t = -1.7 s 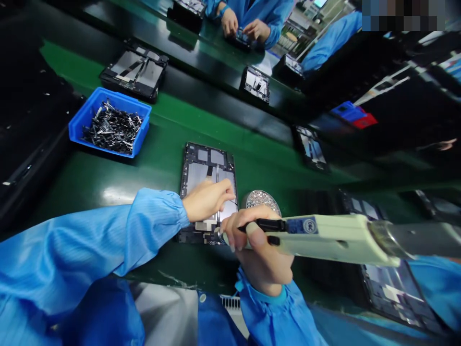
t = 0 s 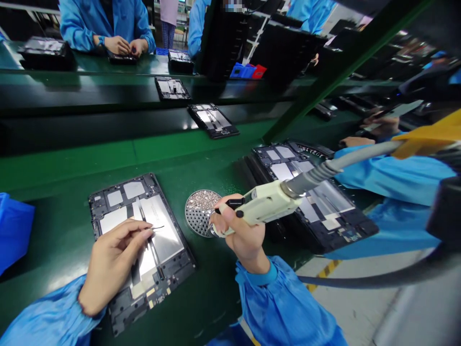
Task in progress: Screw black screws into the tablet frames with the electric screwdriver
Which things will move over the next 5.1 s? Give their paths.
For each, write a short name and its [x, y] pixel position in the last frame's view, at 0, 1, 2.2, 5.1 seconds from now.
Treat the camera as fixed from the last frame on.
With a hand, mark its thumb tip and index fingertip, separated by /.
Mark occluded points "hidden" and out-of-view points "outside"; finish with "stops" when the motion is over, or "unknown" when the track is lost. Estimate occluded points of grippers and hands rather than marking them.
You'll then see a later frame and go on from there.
cream electric screwdriver: [265, 204] [251, 224] [59, 158] [247, 175]
small thin metal bracket: [157, 228] [102, 196] [109, 195] hidden
left hand: [150, 231]/[152, 231] [94, 193]/[96, 199] [104, 199]/[109, 200] [61, 255]/[58, 246]
right hand: [221, 208]/[219, 206] [217, 215]/[212, 213] [18, 173]/[59, 188] [211, 178]/[223, 195]

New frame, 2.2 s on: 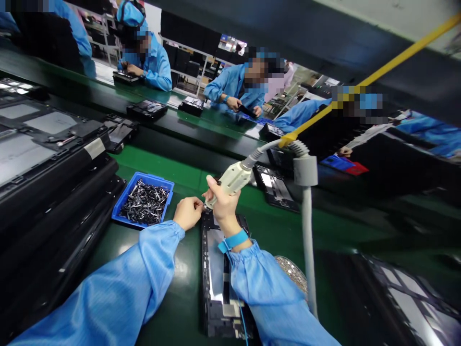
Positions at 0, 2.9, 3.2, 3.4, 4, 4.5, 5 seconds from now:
cream electric screwdriver: [232, 180] [392, 284] [390, 283] [389, 287] [390, 287] outside outside
left hand: [200, 207]/[203, 210] [189, 235]/[178, 224] [152, 191]/[142, 191] [144, 194]/[139, 193] [147, 191]/[141, 192] [148, 185]/[143, 175] [196, 205]/[189, 202]
right hand: [208, 177]/[212, 194] [349, 261]/[348, 283] [345, 260]/[347, 283] [343, 261]/[342, 284] [340, 259]/[337, 279] [397, 300]/[369, 297] [304, 341]/[282, 325]

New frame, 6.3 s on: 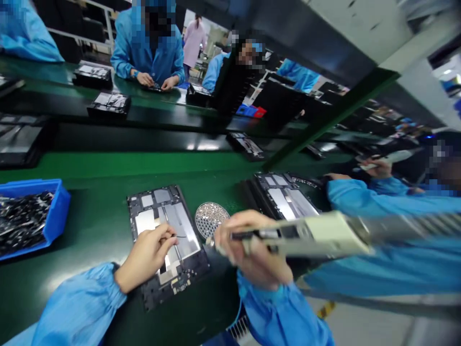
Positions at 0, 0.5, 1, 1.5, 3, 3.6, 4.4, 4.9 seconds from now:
cream electric screwdriver: [306, 235] [260, 194] [255, 193] [274, 198] [142, 162] [180, 149] [195, 230] [265, 173]
black tablet frame with silver panels: [167, 242] [167, 242] [167, 242] [167, 242] [167, 242] [167, 242] [107, 164] [89, 141]
small thin metal bracket: [180, 236] [156, 213] [158, 216] [138, 195] [140, 197] hidden hidden hidden
left hand: [177, 236]/[175, 242] [157, 212]/[149, 215] [159, 215]/[152, 217] [133, 194]/[130, 197] [133, 198]/[141, 198] [129, 195]/[134, 196] unknown
right hand: [241, 238]/[223, 230] [227, 191]/[226, 196] [224, 190]/[224, 200] [236, 193]/[233, 196] [113, 167]/[126, 183] [127, 149]/[132, 155] [181, 258]/[187, 249] [247, 178]/[242, 175]

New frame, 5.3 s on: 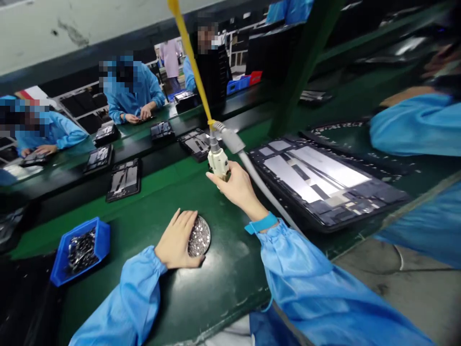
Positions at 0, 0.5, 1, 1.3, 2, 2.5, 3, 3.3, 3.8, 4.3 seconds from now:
cream electric screwdriver: [218, 161] [187, 195] stops
round perforated screw tray: [196, 236] [188, 246] [186, 254] [183, 254] [187, 258] [182, 263] [180, 263] [174, 278] [180, 264] [177, 259]
left hand: [200, 264]/[200, 219] [203, 273]/[192, 217] [203, 279]/[194, 219] [205, 280]/[196, 218] [209, 285]/[200, 225] [209, 284]/[194, 231] [204, 272]/[189, 229] [197, 278]/[184, 232] [194, 255]/[194, 225] [208, 279]/[180, 232]
right hand: [208, 176]/[214, 169] [191, 244]/[185, 241] [187, 240]/[185, 247] [184, 250]/[182, 256] [201, 257]/[200, 240] [195, 285]/[180, 239] [194, 294]/[180, 238] [189, 294]/[173, 242] [190, 284]/[183, 231] [193, 222]/[202, 199]

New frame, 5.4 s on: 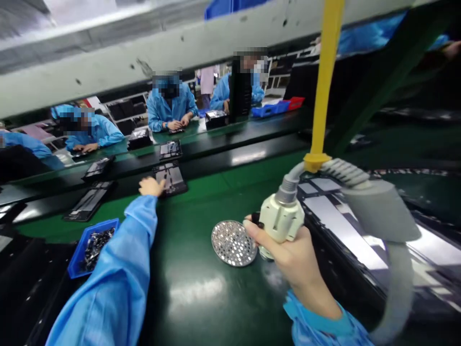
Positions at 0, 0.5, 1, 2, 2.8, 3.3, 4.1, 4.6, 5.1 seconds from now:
cream electric screwdriver: [280, 221] [275, 216] [281, 219] [266, 215] [235, 217] [234, 218] [134, 290] [131, 293] [183, 269]
round perforated screw tray: [234, 243] [234, 243] [234, 243] [244, 260] [231, 254] stops
black tablet frame with silver panels: [169, 180] [165, 181] [161, 192] [178, 264] stops
small thin metal bracket: hidden hidden hidden hidden hidden hidden [132, 238] [145, 238] [159, 238]
left hand: [175, 184]/[167, 183] [157, 185]/[152, 184] [147, 202]/[145, 202] [235, 285]/[254, 232] unknown
right hand: [243, 226]/[247, 226] [243, 218]/[246, 221] [247, 217]/[255, 224] [233, 218]/[239, 227] [219, 214]/[223, 224] [217, 216]/[223, 220] [152, 292]/[147, 288] [147, 293]/[145, 296] [177, 278]/[172, 272]

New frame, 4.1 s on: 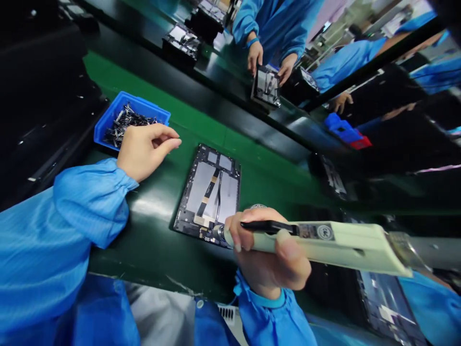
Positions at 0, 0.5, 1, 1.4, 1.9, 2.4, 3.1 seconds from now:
cream electric screwdriver: [331, 243] [317, 240] outside [356, 211] [334, 202] [419, 219] [273, 107]
small thin metal bracket: [179, 141] [195, 152] [209, 162] [220, 170] [208, 152] [201, 139] [197, 147]
left hand: [177, 139]/[177, 139] [228, 199]/[233, 200] [225, 210]/[223, 214] [226, 167]/[208, 163] [211, 143]/[203, 144] [196, 140]/[194, 140] [192, 145]/[195, 147]
right hand: [279, 236]/[246, 220] [267, 231]/[238, 225] [390, 263]/[306, 229] [330, 191]/[300, 192] [308, 183]/[292, 190] [364, 189]/[323, 188] [248, 94]/[234, 116]

